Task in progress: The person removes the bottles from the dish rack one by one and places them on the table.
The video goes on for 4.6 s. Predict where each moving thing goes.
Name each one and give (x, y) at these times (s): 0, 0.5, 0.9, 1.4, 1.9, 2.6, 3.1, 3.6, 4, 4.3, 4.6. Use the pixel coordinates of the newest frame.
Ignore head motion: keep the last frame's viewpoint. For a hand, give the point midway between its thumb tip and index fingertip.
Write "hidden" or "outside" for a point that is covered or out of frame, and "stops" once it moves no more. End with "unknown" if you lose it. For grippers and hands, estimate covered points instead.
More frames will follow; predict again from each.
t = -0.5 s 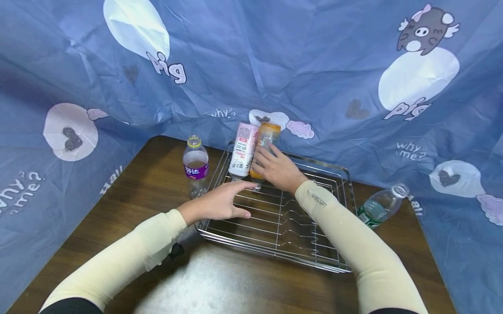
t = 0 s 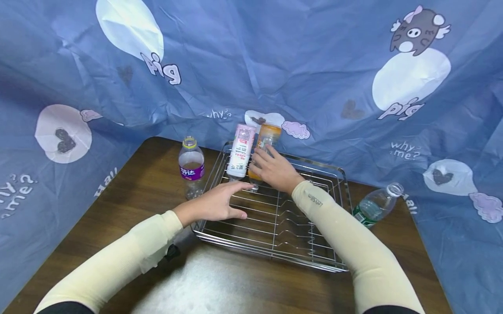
clear plastic bottle with orange label: (263, 156) (263, 157) (269, 158) (272, 158) (277, 156) (284, 156) (290, 154) (292, 157) (289, 160) stops
left hand: (249, 198) (248, 198) (248, 199) (248, 199) (248, 191) (249, 188) (248, 188) (249, 186) stops
right hand: (255, 167) (256, 166) (257, 165) (263, 166) (267, 165) (273, 163) (281, 163) (282, 165) (281, 167) (283, 169) (284, 170)

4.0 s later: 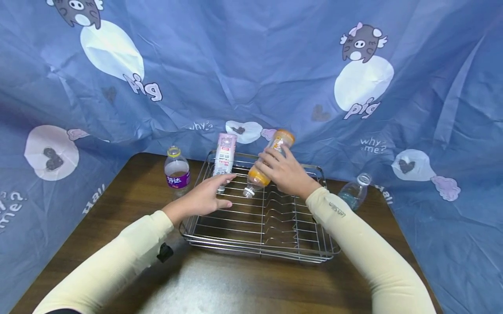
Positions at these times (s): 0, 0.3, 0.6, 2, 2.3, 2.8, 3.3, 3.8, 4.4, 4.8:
clear plastic bottle with orange label: (268, 161) (268, 163) (268, 164) (272, 170) (269, 171) stops

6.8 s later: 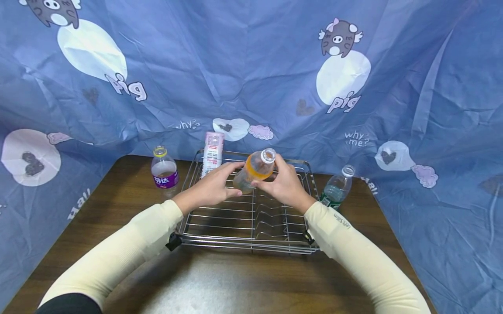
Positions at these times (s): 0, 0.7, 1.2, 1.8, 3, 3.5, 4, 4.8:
clear plastic bottle with orange label: (254, 172) (257, 170) (256, 171) (254, 172) (245, 174) (238, 173) (233, 171) (222, 170)
left hand: (242, 177) (245, 177) (244, 179) (243, 182) (236, 183) (230, 183) (225, 181) (215, 179)
right hand: (254, 169) (255, 169) (255, 168) (253, 170) (251, 177) (253, 179) stops

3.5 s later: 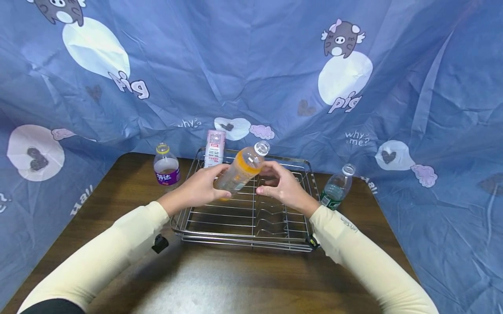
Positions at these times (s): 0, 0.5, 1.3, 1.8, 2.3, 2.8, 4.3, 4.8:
clear plastic bottle with orange label: (240, 171) (234, 169) (223, 168) (213, 167) (200, 167) (189, 169) (152, 180) (154, 189)
left hand: (231, 181) (227, 179) (217, 177) (207, 178) (197, 179) (189, 181) (158, 193) (159, 202)

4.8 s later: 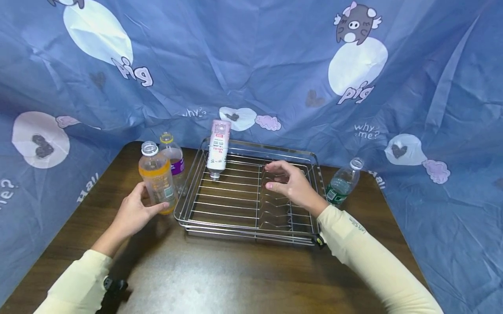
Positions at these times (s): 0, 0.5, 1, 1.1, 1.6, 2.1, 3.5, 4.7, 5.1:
clear plastic bottle with orange label: (158, 180) (162, 185) (161, 187) (161, 187) (163, 189) (166, 188) (170, 195) stops
left hand: (164, 193) (165, 198) (164, 199) (165, 199) (165, 202) (166, 202) (157, 182) (161, 156) (170, 147)

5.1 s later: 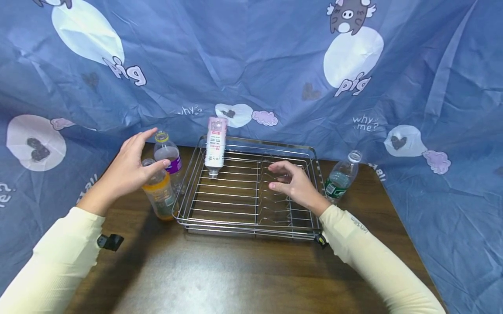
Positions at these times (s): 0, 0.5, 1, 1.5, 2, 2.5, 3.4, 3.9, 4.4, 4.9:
left hand: (165, 145) (177, 140) (191, 144) (209, 154) (214, 157) (214, 153) (222, 150) (221, 151) (221, 153) (223, 149)
right hand: (266, 174) (269, 174) (267, 175) (268, 175) (269, 175) (271, 176) (273, 176) stops

